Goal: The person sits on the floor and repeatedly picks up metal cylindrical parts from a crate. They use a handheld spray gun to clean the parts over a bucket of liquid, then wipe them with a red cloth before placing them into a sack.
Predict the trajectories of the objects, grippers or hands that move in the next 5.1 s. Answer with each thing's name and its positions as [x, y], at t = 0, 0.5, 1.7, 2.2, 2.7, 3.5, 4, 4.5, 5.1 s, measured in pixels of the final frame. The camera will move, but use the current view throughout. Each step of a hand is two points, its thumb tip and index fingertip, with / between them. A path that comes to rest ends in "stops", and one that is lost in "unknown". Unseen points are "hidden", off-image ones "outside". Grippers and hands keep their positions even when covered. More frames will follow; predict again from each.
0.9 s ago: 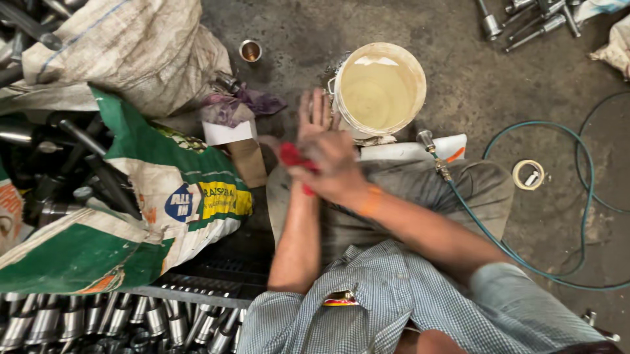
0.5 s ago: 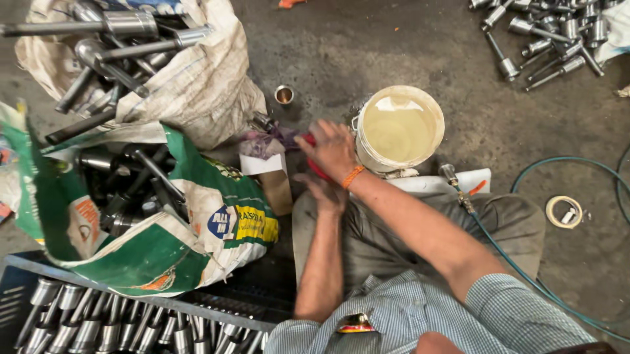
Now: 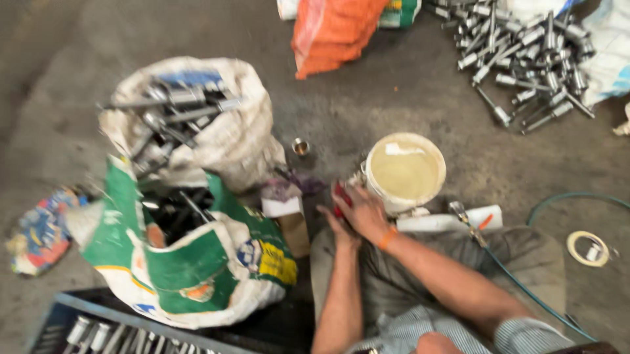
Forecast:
red cloth: [341, 200] [346, 220] [452, 277] stops
small yellow packet: outside outside outside outside outside hidden hidden hidden [430, 258]
left hand: [317, 206]/[335, 181] [309, 199]/[325, 177] [420, 344]/[409, 317] unknown
right hand: [336, 197]/[343, 181] [339, 210]/[344, 210] outside outside outside outside [425, 352]/[404, 345] [438, 353]/[405, 343] [432, 254]/[430, 238]

